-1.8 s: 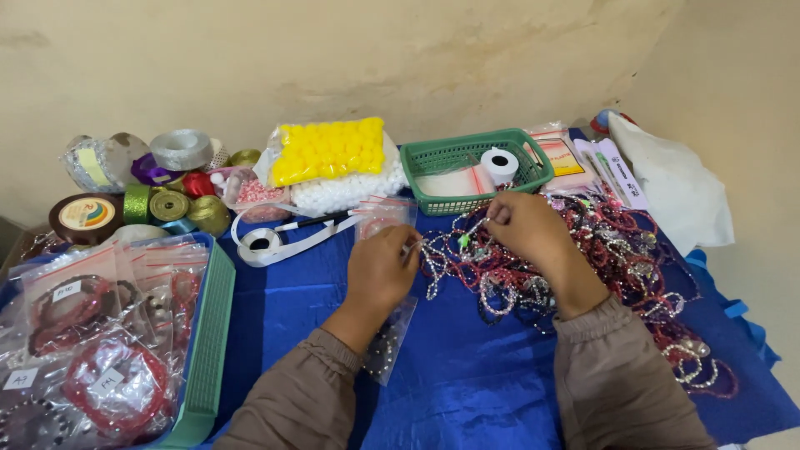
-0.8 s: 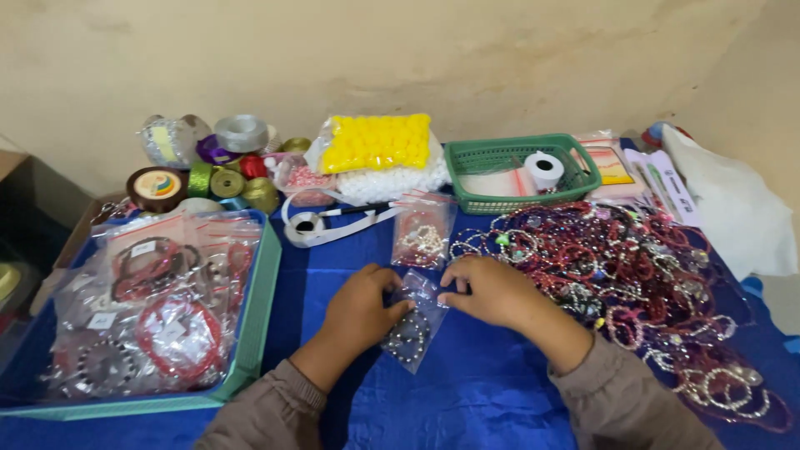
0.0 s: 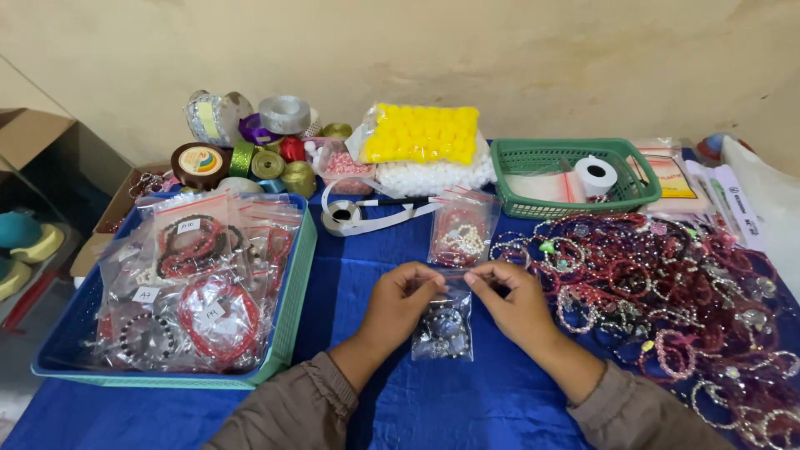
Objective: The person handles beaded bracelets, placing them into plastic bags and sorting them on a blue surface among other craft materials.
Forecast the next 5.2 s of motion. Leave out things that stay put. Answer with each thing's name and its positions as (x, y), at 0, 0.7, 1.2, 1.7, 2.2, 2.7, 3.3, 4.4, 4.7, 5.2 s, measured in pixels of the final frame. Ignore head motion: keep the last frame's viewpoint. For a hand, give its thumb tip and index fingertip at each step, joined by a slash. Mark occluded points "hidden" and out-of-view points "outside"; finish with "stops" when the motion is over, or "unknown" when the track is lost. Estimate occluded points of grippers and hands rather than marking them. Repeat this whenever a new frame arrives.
zip bag with black and white beaded bracelets: (442, 323) (439, 335) (440, 336) (455, 333) (467, 336) (462, 329) (461, 335) (449, 328) (450, 325) (457, 285)
left hand: (439, 282)/(442, 282) (448, 291)/(451, 289) (450, 291)/(452, 291) (449, 289)/(452, 289) (449, 291)/(452, 291) (441, 288)/(445, 288) (452, 294)/(454, 295) (448, 289)/(450, 289) (442, 280)/(452, 281) (452, 300)/(447, 260)
right hand: (470, 280)/(469, 277) (461, 293)/(457, 289) (462, 292)/(459, 291) (467, 290)/(462, 288) (464, 293)/(458, 291) (468, 292)/(465, 287) (464, 294)/(460, 293) (466, 293)/(465, 285) (469, 289)/(466, 287) (479, 272)/(495, 262)

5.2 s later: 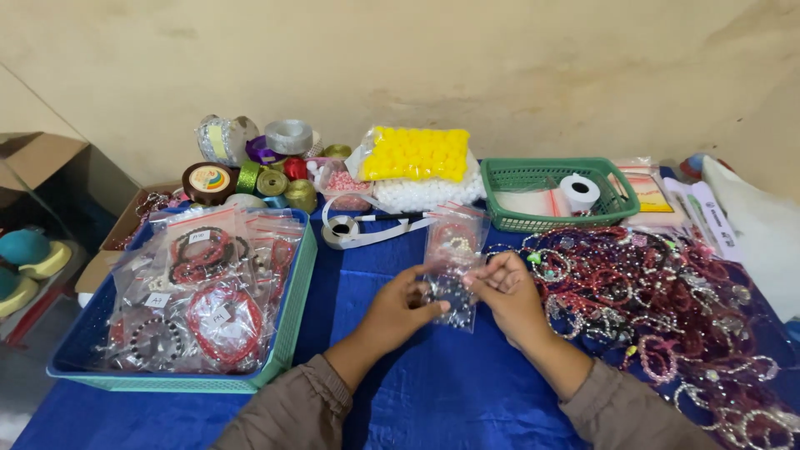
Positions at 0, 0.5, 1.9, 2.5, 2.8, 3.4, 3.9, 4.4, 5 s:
zip bag with black and white beaded bracelets: (450, 292) (457, 233) (460, 234) hidden hidden hidden hidden hidden (461, 236)
empty clear zip bag: hidden hidden hidden hidden hidden hidden (542, 197) (536, 198) (457, 287)
left hand: (446, 307)/(441, 269) (447, 250)/(435, 221) (456, 253)/(454, 217) (518, 198)/(524, 191) (518, 193)/(521, 189) (519, 193)/(519, 192) (529, 180)/(528, 184) (517, 196)/(524, 195) (441, 258)/(451, 249)
right hand: (471, 281)/(486, 271) (471, 248)/(473, 225) (467, 248)/(469, 227) (559, 201)/(561, 191) (552, 203)/(551, 189) (559, 196)/(554, 191) (561, 188)/(556, 184) (557, 200)/(555, 194) (498, 271)/(492, 258)

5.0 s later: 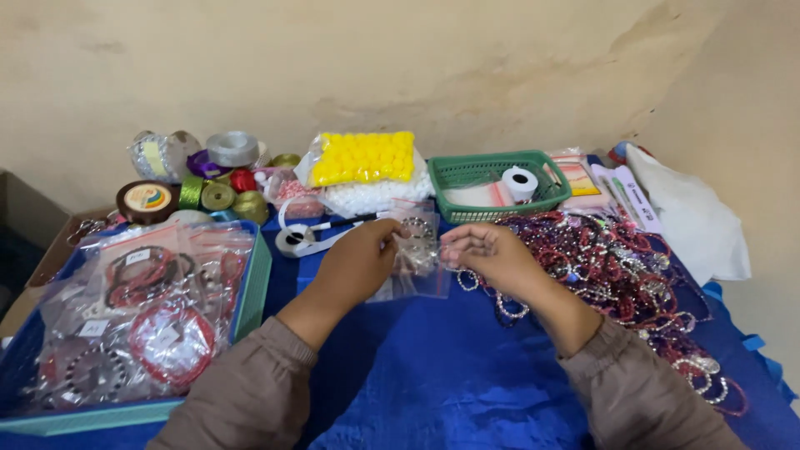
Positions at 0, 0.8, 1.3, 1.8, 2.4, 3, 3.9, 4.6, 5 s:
empty clear zip bag: (412, 271) (382, 308) (380, 308) (376, 310) (388, 312) (398, 316) (392, 310) (406, 302) (405, 301)
left hand: (395, 245)/(404, 236) (407, 297)/(399, 280) (404, 291)/(402, 275) (405, 294)/(403, 275) (407, 295)/(408, 274) (405, 286)/(401, 284) (392, 274)/(386, 276) (396, 283)/(390, 282) (397, 279)/(379, 295)
right hand: (450, 254)/(444, 243) (411, 291)/(411, 280) (415, 296)/(411, 277) (412, 297)/(411, 279) (413, 287)/(409, 282) (411, 290)/(410, 282) (403, 314)/(401, 272) (425, 279)/(424, 272) (426, 279)/(421, 271)

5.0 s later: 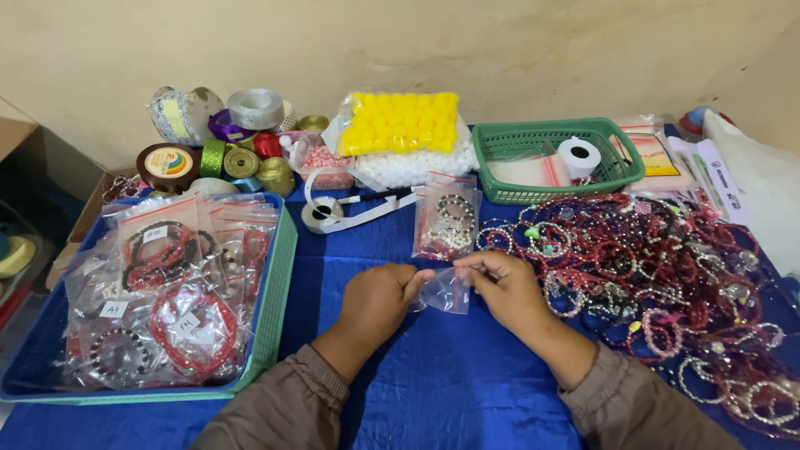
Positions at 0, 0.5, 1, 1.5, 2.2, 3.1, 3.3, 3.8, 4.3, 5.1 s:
empty clear zip bag: (436, 290) (431, 287) (442, 287) (406, 280) stops
silver bead bracelet with green charm: (549, 239) (549, 239) (549, 239) (549, 239) (555, 230) (484, 320) (478, 329) stops
silver bead bracelet with clear charm: (494, 241) (494, 241) (494, 241) (494, 241) (494, 241) (494, 241) (494, 241) (496, 243) (494, 258) (467, 298)
left hand: (432, 277)/(411, 292) (429, 285)/(423, 266) (445, 281)/(454, 262) (535, 245)/(533, 235) (545, 230)/(538, 216) (469, 319)/(460, 305) (464, 322)/(448, 305) (479, 268)/(491, 243) (496, 281)/(489, 249) (453, 302)/(457, 308)
right hand: (463, 274)/(457, 263) (466, 275)/(456, 265) (497, 253)/(492, 243) (589, 209)/(594, 205) (567, 223)/(576, 219) (491, 311)/(493, 306) (482, 300)/(489, 297) (505, 265)/(506, 255) (508, 259)/(506, 248) (468, 307)/(467, 293)

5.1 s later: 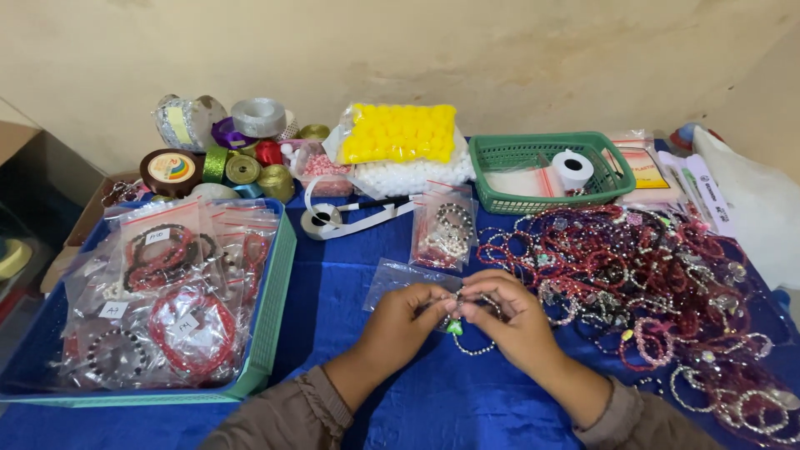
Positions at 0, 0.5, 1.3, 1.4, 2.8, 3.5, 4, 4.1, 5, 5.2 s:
empty clear zip bag: (404, 283) (404, 283) (404, 283) (404, 283) (427, 292) (422, 296) (438, 311) (441, 314) (433, 302) (435, 301)
silver bead bracelet with clear charm: (465, 301) (465, 304) (469, 302) (469, 302) (477, 305) stops
left hand: (452, 304)/(456, 310) (451, 303)/(449, 308) (456, 303)/(455, 305) (454, 301)/(453, 301) (452, 332)/(450, 281) (440, 331)/(437, 285) (458, 327)/(460, 292) (460, 332)/(465, 292) (453, 331)/(443, 274) (455, 330)/(442, 270)
right hand: (467, 309)/(465, 296) (471, 304)/(466, 303) (477, 299)/(470, 299) (479, 298)/(470, 299) (487, 308)/(482, 294) (475, 313)/(472, 293) (467, 312)/(469, 300) (467, 313)/(472, 297) (480, 316)/(472, 290) (478, 309)/(476, 299)

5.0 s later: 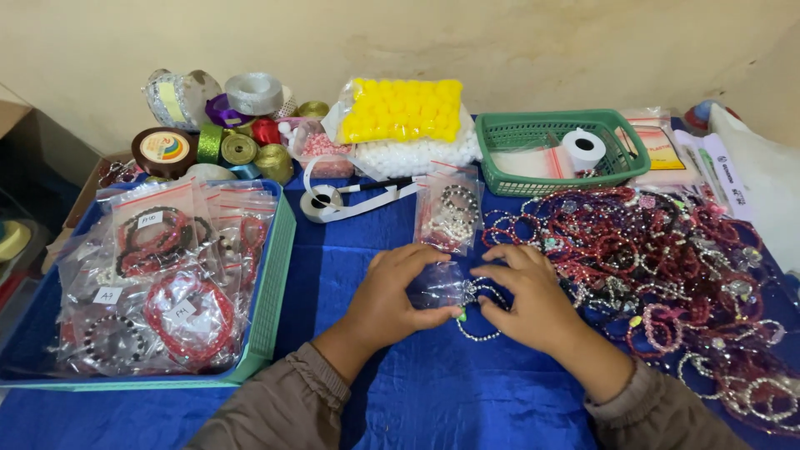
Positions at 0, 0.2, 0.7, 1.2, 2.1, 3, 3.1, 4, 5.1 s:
empty clear zip bag: (435, 288) (436, 287) (434, 283) (432, 285) (437, 320) (438, 323) (439, 324) (441, 319) (428, 330)
silver bead bracelet with clear charm: (482, 294) (481, 294) (493, 260) (446, 266) (461, 265) (458, 264) (455, 266) (456, 250) (455, 267)
left hand: (456, 318)/(446, 259) (458, 317)/(444, 255) (456, 314)/(440, 251) (456, 309)/(434, 247) (442, 286)/(439, 264) (440, 289)/(437, 272) (443, 289)/(439, 271) (441, 285)/(439, 273) (438, 284)/(431, 279)
right hand: (483, 302)/(475, 275) (481, 295)/(480, 284) (499, 244)/(493, 245) (449, 273)/(436, 262) (472, 251)/(457, 237) (469, 259)/(458, 247) (469, 255)/(456, 243) (478, 237)/(469, 236) (480, 262)/(462, 256)

